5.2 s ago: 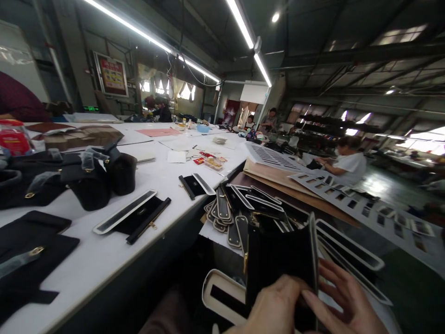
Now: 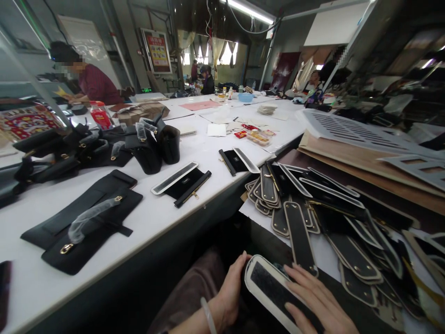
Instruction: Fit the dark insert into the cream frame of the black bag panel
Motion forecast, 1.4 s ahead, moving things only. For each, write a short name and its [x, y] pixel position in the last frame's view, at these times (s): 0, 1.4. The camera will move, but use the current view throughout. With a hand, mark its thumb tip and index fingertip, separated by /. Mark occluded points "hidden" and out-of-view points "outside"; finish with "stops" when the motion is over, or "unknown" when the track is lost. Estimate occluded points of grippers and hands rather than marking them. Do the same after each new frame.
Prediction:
right hand: [292, 304]/[282, 280] [258, 282]/[251, 272]

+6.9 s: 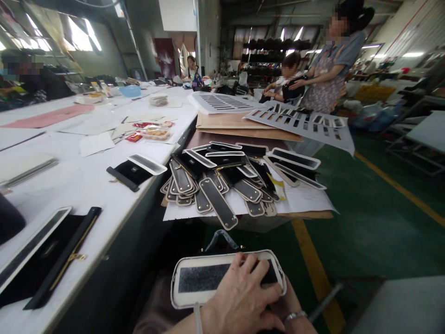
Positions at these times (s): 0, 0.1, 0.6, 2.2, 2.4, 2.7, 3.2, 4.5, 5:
black handbag with cream frame: [227, 265] [227, 265] [226, 264] [221, 264] [222, 263] [222, 263] [223, 263] [226, 305] [229, 305]
left hand: outside/[282, 288] outside/[282, 288] [290, 333]/[280, 284] [269, 322]/[271, 284] [270, 319]/[270, 283] [274, 318]/[269, 281] [277, 322]/[270, 282] [265, 250]/[270, 255] [261, 250]/[269, 253]

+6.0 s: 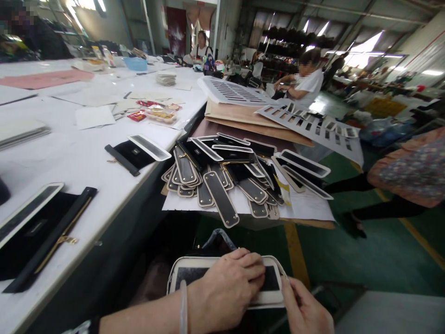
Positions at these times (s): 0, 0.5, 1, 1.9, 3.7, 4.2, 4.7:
black insert with cream-edged base: [226, 281] [224, 284] [225, 283] [227, 282] [241, 282] [192, 260] [232, 290]
black handbag with cream frame: [224, 265] [223, 267] [225, 267] [228, 261] [246, 270] [217, 252] [227, 279]
left hand: [261, 300]/[266, 280] [264, 302]/[267, 288] [262, 297]/[266, 294] [252, 292]/[270, 290] [237, 277]/[246, 260] [180, 269]/[180, 263] [178, 267]/[166, 278]
right hand: [281, 281]/[276, 281] [280, 285]/[276, 279] [286, 279]/[283, 285] [282, 270]/[256, 265] unknown

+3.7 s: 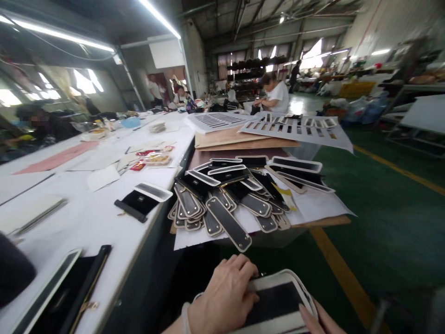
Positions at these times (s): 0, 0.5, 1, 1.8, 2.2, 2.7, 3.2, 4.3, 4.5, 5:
black insert with cream-edged base: [261, 308] [210, 297] [252, 319] [244, 313] [243, 315] [249, 318] [250, 317] [253, 313] stops
black handbag with cream frame: [263, 292] [233, 280] [245, 307] [236, 306] [235, 309] [242, 312] [244, 308] [248, 305] stops
left hand: [256, 303]/[260, 281] [200, 310]/[199, 304] [196, 307]/[187, 323] [192, 306]/[184, 323] [191, 303]/[181, 322] outside outside [192, 308]/outside [194, 306]/outside [190, 312]/outside

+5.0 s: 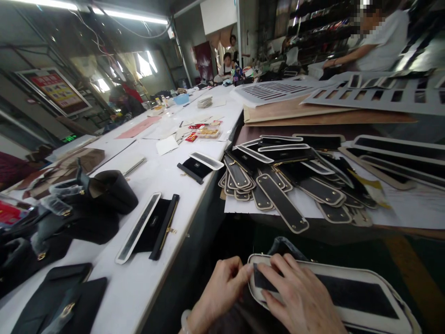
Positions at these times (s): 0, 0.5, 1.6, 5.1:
black insert with cream-edged base: [324, 290] [328, 294] [334, 293] [310, 285]
black handbag with cream frame: [317, 281] [320, 285] [327, 284] [302, 266]
left hand: [252, 262]/[243, 280] [252, 269]/[244, 286] [254, 284]/[248, 276] [364, 316]/[378, 308]

